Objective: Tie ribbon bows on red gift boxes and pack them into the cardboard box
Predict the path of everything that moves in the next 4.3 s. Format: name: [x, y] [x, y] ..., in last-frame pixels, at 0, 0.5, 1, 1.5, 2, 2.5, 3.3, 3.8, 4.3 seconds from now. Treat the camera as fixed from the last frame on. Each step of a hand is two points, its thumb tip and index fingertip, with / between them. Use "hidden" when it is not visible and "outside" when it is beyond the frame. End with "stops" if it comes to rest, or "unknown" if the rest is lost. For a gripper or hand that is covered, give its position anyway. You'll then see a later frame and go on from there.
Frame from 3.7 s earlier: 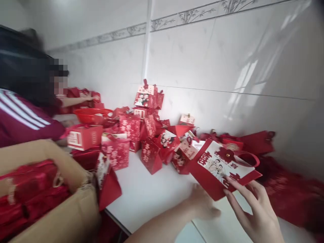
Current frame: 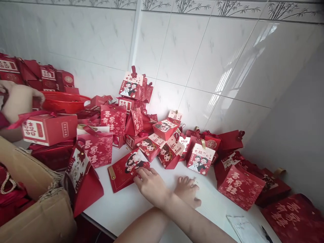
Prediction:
red bride-and-groom gift box with gold strap: [129, 169] [131, 166] [214, 184] [229, 206] [223, 213] [220, 207] [246, 209] outside hidden
left hand: [199, 202]/[199, 192] [199, 203]/[198, 191] [202, 192]/[201, 184] [204, 174]/[205, 176] [196, 166]/[197, 166] [191, 162]/[192, 161] [183, 158]/[186, 159] [189, 169]/[191, 170] [192, 176]/[194, 178]
right hand: [139, 179]/[138, 182] [143, 164]/[139, 169] [225, 189]/[228, 187] [236, 194]/[230, 191] [231, 177]/[223, 166] [215, 144]/[215, 139] [253, 190]/[248, 190] outside [300, 217]/[314, 200]

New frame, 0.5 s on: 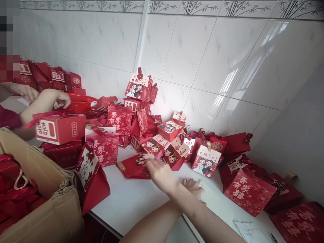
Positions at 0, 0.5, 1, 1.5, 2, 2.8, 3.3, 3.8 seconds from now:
red bride-and-groom gift box with gold strap: [137, 166] [221, 188] [237, 211] [231, 218] [228, 212] [258, 216] outside hidden
left hand: [204, 206]/[203, 194] [207, 195]/[206, 187] [210, 177]/[211, 179] [202, 168]/[202, 168] [197, 164]/[198, 163] [189, 159]/[191, 161] [194, 172]/[196, 172] [197, 178]/[199, 181]
right hand: [149, 165]/[144, 169] [233, 193]/[236, 192] [244, 200]/[237, 196] [239, 182]/[230, 169] [223, 147]/[223, 141] [265, 196]/[259, 196] outside [316, 227]/outside

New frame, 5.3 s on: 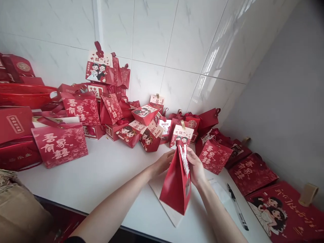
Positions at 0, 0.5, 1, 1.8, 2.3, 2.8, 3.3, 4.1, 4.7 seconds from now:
red gift box with white illustrated flap: [177, 181] [197, 204] [177, 156] [177, 160] stops
left hand: [180, 154]/[184, 155] [183, 162]/[184, 158] [164, 134]/[163, 135] [177, 153]/[177, 154] [180, 149]/[178, 153] [179, 148]/[177, 154] [179, 148]/[178, 154] [176, 151]/[177, 149] [176, 148]/[178, 144]
right hand: [187, 154]/[186, 149] [179, 159]/[174, 166] unknown

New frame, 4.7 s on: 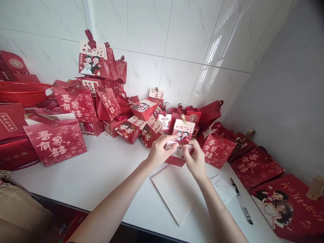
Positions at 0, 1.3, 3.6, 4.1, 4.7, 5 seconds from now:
red gift box with white illustrated flap: [177, 155] [269, 157] [231, 158] stops
red cartoon-couple gift box with cream flap: [151, 131] [151, 131] [146, 132] [187, 128] [256, 187] [261, 189]
left hand: [176, 143]/[178, 138] [173, 156]/[180, 144] [180, 171]/[183, 163] [177, 169]/[178, 165] stops
right hand: [184, 145]/[183, 145] [269, 163]/[294, 166] [151, 130]/[156, 126] [203, 130]/[204, 133] [258, 200]/[296, 206] [231, 198]/[232, 186]

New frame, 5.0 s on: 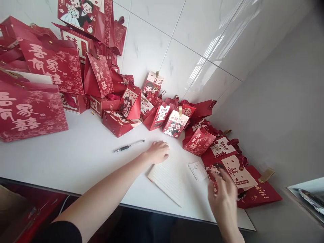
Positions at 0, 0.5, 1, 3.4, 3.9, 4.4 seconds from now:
red gift box with white illustrated flap: [158, 116] [158, 116] [152, 118] hidden [116, 113] [48, 127]
right hand: [210, 180]/[211, 172] [187, 166]/[183, 163] [153, 108]/[158, 105] unknown

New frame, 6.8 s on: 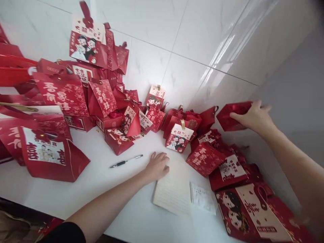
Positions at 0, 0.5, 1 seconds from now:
small red gift box with ribbon bow: hidden [178, 156] [175, 163]
left hand: [167, 167]/[170, 162] [163, 149]/[169, 149] [167, 152]/[167, 145]

